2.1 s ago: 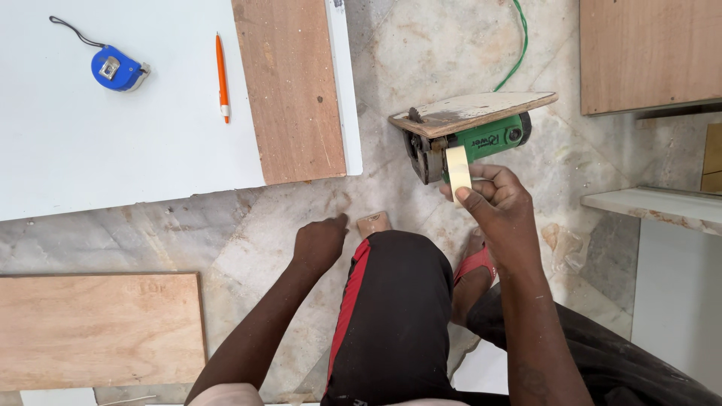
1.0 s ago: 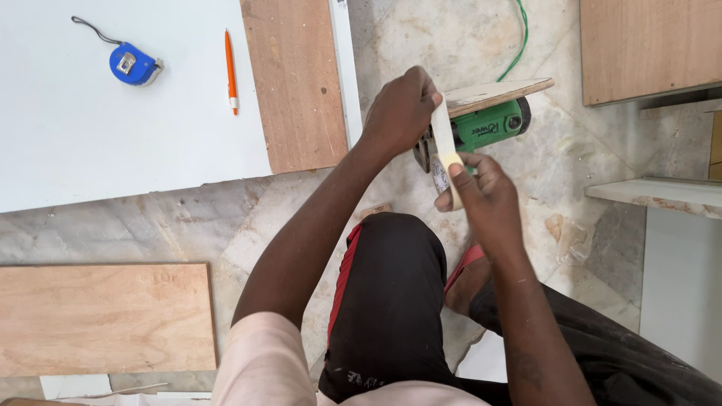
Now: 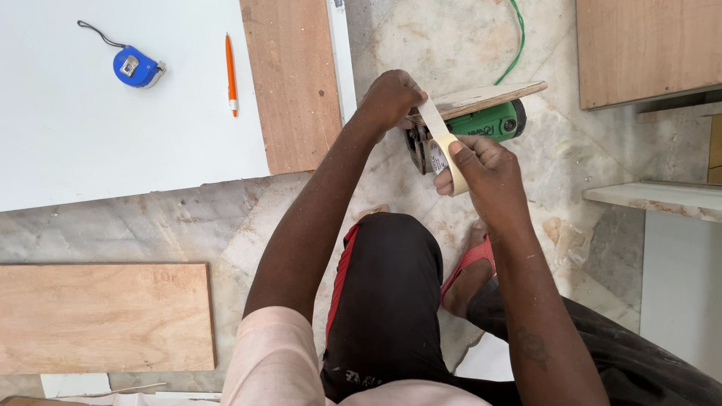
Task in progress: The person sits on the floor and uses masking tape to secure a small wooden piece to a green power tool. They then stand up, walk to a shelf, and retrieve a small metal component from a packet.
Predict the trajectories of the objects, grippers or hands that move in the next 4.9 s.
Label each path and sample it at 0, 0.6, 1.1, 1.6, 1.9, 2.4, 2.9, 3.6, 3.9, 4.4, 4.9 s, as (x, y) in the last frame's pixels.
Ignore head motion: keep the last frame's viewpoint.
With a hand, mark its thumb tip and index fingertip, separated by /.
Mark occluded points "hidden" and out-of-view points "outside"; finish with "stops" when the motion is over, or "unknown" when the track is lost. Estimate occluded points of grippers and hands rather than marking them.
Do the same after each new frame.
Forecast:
roll of masking tape: (449, 165) (450, 169) (447, 171) (449, 201) (446, 226) (435, 209) (441, 202) (437, 205) (443, 212) (433, 205) (431, 200)
left hand: (424, 95)/(418, 99) (425, 99)/(420, 103) (409, 123)/(423, 99) (424, 125)/(424, 110) (425, 126)/(426, 113) (407, 129)/(418, 97) (408, 171)/(408, 155) (421, 160)/(418, 148) (419, 159)/(421, 145) (417, 160)/(420, 143) (419, 160)/(416, 148)
right hand: (456, 141)/(445, 143) (457, 149)/(445, 146) (454, 152)/(442, 150) (455, 181)/(455, 165) (454, 208)/(450, 201) (443, 192)/(437, 187) (446, 187)/(443, 180) (449, 199)/(448, 187) (453, 210)/(453, 197) (435, 193)/(433, 192) (432, 188)/(431, 190)

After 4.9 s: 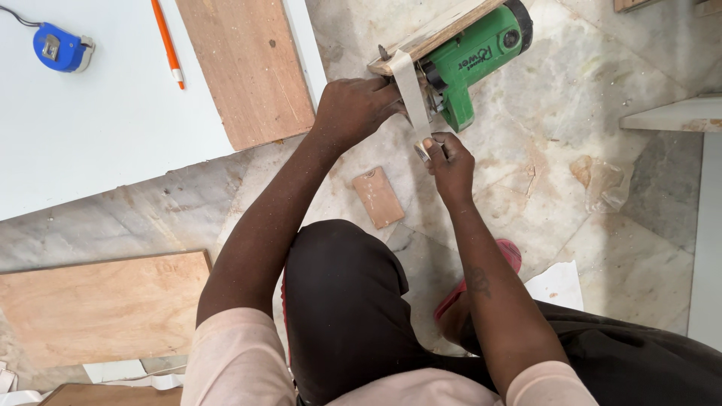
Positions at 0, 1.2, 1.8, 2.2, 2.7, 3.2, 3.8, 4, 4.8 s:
roll of masking tape: (426, 155) (419, 139) (425, 141) (416, 153) (420, 152) (414, 167) (414, 171) (418, 172) (463, 172)
left hand: (402, 108)/(396, 93) (407, 109)/(388, 84) (425, 130)/(393, 121) (429, 129)/(387, 106) (421, 128)/(399, 114) (417, 126)/(392, 100) (414, 119)/(395, 100) (403, 127)/(385, 104) (431, 132)/(418, 111)
right hand: (426, 140)/(426, 142) (420, 126)/(417, 129) (423, 126)/(418, 132) (422, 127)/(414, 131) (430, 125)/(421, 125) (419, 134)/(415, 144) (428, 144)/(420, 147) (437, 147)/(428, 149) (478, 148)/(469, 147)

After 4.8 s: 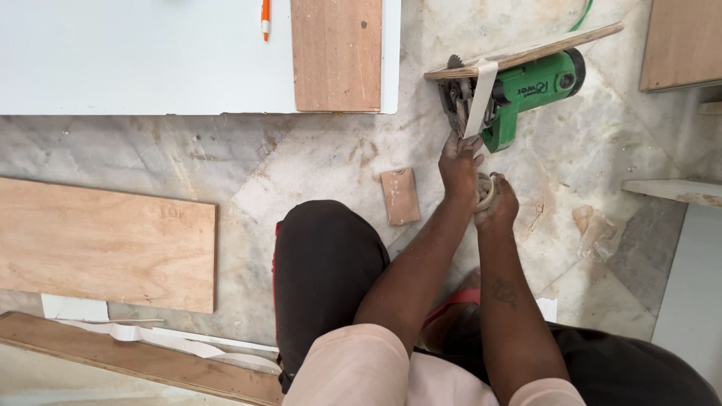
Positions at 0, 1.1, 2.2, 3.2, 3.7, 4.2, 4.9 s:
roll of masking tape: (483, 193) (569, 148) (534, 104) (524, 118) (524, 123) (523, 130) (516, 155)
left hand: (470, 147)/(460, 127) (559, 112)/(543, 113) (500, 7)/(485, 9) (495, 24)/(485, 23) (489, 54)/(478, 50) (502, 55)/(499, 48) (492, 67)/(495, 59)
right hand: (502, 175)/(494, 172) (574, 158)/(588, 101) (548, 86)/(554, 68) (533, 99)/(538, 85) (532, 105)/(535, 90) (534, 109)/(533, 91) (528, 125)/(520, 114)

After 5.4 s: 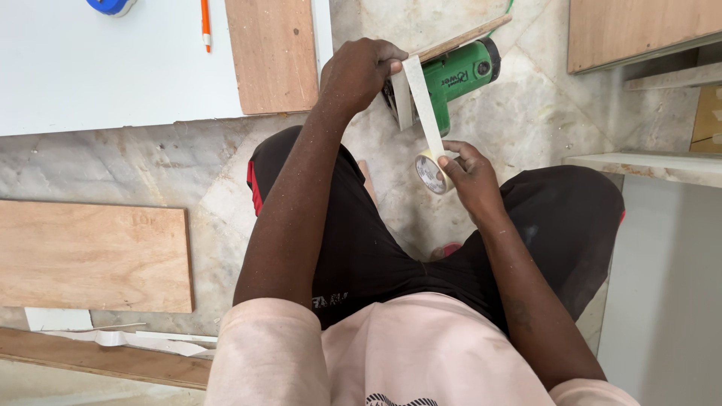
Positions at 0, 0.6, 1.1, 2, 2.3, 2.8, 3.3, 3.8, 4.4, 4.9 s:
roll of masking tape: (433, 171) (421, 153) (417, 152) (412, 145) (411, 143) stops
left hand: (401, 63)/(403, 57) (402, 63)/(402, 57) (402, 63)/(402, 57) (401, 65)/(402, 59) (401, 65)/(403, 57) (411, 111)/(409, 37) (412, 73)/(402, 57) (413, 60)/(403, 64) (417, 132)/(392, 121) (415, 126)/(391, 122)
right hand: (440, 158)/(439, 146) (420, 139)/(422, 134) (416, 135)/(421, 137) (410, 130)/(418, 135) (412, 128)/(419, 132) (411, 128)/(418, 131) (412, 128)/(418, 131) (411, 127)/(417, 133) (415, 129)/(419, 131) (415, 128)/(417, 123)

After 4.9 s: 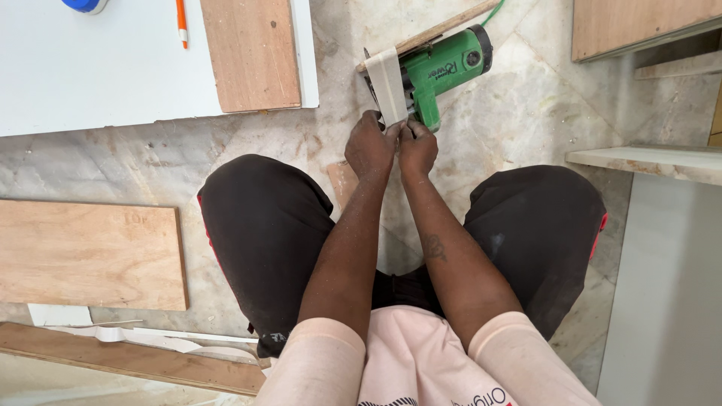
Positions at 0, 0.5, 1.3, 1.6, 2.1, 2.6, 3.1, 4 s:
roll of masking tape: (400, 135) (402, 144) (404, 148) (400, 148) (396, 168) (412, 170) (398, 168) (138, 59)
left hand: (402, 122)/(377, 118) (402, 125)/(379, 124) (401, 124)/(379, 117) (399, 122)/(376, 113) (392, 123)/(375, 111) (400, 120)/(376, 109) (391, 143)/(375, 149) (161, 61)/(129, 38)
right hand: (404, 124)/(407, 118) (407, 125)/(402, 123) (408, 124)/(400, 116) (400, 121)/(394, 119) (406, 145)/(407, 146) (412, 149)/(420, 147) (388, 165)/(395, 155) (352, 112)/(355, 105)

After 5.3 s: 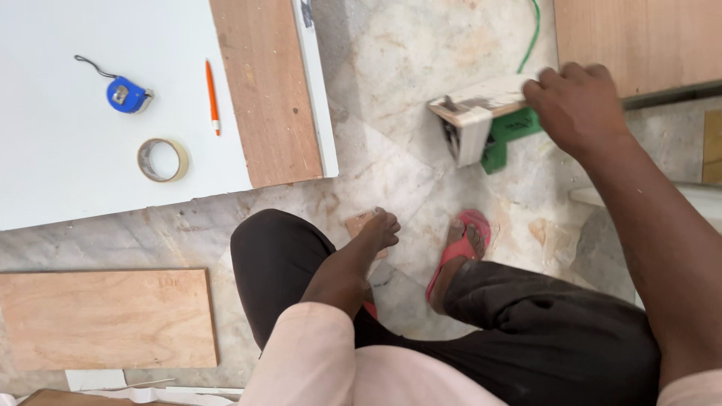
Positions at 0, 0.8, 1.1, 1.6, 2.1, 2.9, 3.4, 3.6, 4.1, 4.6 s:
green power saw with wooden base plate: (500, 125) (511, 119) (513, 117) (513, 117) (513, 117) hidden hidden hidden hidden hidden
small wooden block: (364, 231) (401, 237) (240, 138) (100, 149) (100, 149) (100, 149) hidden hidden hidden hidden
left hand: (374, 244)/(390, 238) (379, 251)/(405, 220) (239, 178)/(200, 143) (227, 104)/(229, 88) outside unknown
right hand: (544, 100)/(540, 97) (564, 85)/(560, 86) (554, 67)/(553, 33) (302, 192)/(288, 131) (465, 46)/(447, 62) unknown

